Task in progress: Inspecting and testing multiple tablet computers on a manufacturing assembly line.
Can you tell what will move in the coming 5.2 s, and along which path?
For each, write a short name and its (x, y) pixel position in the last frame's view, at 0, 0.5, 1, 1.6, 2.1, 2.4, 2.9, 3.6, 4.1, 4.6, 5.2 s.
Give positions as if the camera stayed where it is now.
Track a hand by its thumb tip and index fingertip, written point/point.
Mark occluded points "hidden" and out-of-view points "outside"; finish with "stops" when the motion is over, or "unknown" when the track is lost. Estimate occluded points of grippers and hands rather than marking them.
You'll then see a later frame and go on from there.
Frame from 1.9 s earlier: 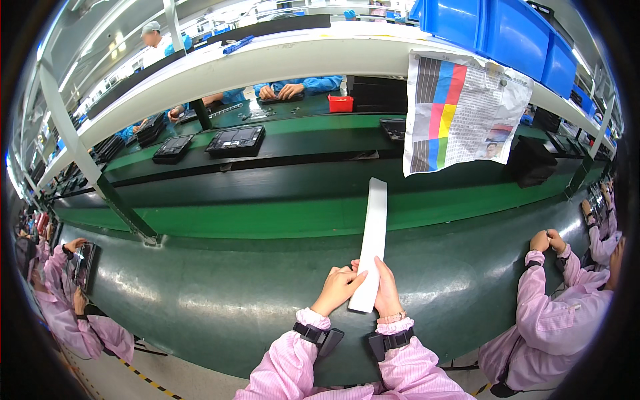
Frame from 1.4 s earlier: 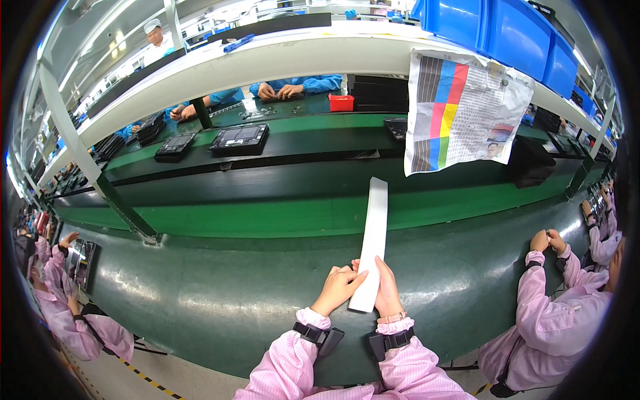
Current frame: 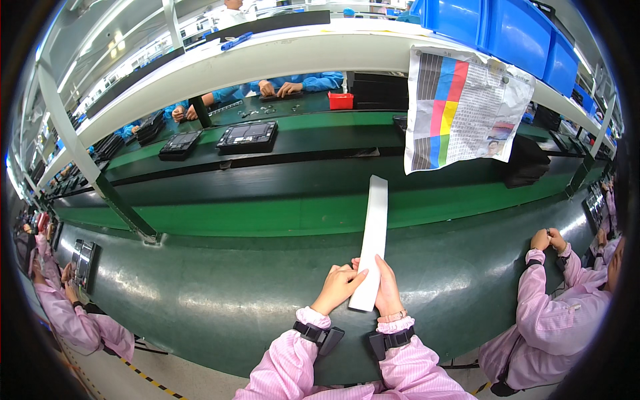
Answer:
white foam strip: (374, 243) (374, 243) (374, 243) (373, 242) (375, 242) (375, 243) (368, 244) (369, 248) (365, 246) stops

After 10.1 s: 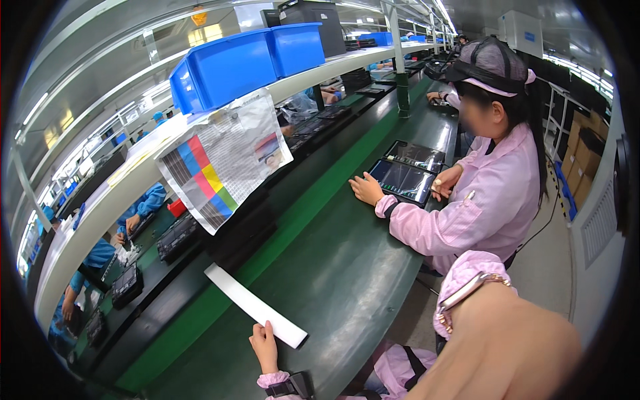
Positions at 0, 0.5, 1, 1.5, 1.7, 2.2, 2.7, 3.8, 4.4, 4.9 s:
white foam strip: (253, 307) (226, 311) (228, 310) (227, 312) (222, 315) (205, 325) (248, 299) (273, 297) (281, 292) (280, 292)
left hand: (268, 326)/(269, 334) (245, 331)/(252, 332) (246, 330)/(252, 332) (247, 331)/(254, 334) (244, 333)/(251, 335) (234, 344)/(231, 337) (268, 334)/(267, 325) (283, 325)/(289, 329) (262, 327)/(264, 326) (212, 300)/(212, 285)
right hand: (358, 199)/(355, 192) (414, 191)/(393, 189) (415, 192)/(393, 191) (393, 190)/(390, 185) (393, 178)/(390, 178) (517, 256)/(478, 303) (273, 303)/(260, 319) (282, 291)/(268, 308) (286, 286)/(271, 304) (289, 283)/(273, 301)

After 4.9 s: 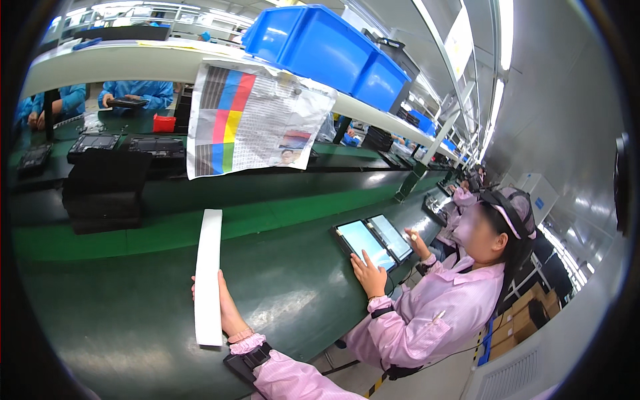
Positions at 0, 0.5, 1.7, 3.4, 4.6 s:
white foam strip: (207, 277) (208, 281) hidden hidden (188, 269)
left hand: (155, 254)/(163, 233) (222, 280)/(197, 284) (222, 279)/(198, 283) (215, 279)/(202, 277) (177, 298)/(183, 292)

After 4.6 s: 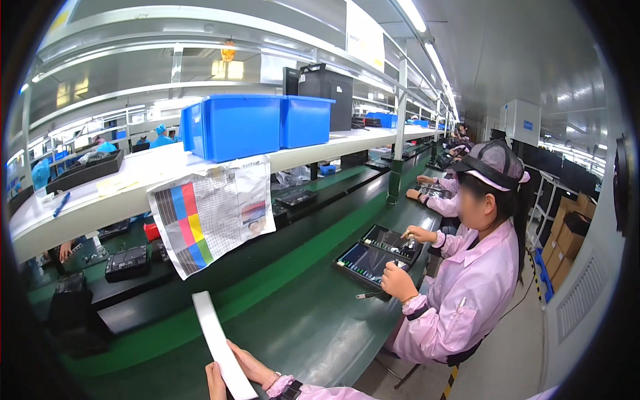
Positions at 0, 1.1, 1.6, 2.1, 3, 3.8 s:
white foam strip: (218, 347) (215, 353) (214, 354) (211, 360) (222, 375) outside
black tray with two tablets: (379, 256) (379, 256) (379, 256) (379, 256) (301, 330) (246, 389)
left hand: (217, 373)/(222, 367) (220, 373)/(223, 373) (217, 373)/(220, 372) (209, 375)/(204, 367) outside/(217, 384) outside
right hand: (230, 345)/(217, 351) (226, 353)/(218, 358) (227, 354)/(218, 356) (253, 354)/(248, 342) (333, 285)/(349, 289) (279, 355)/(281, 335)

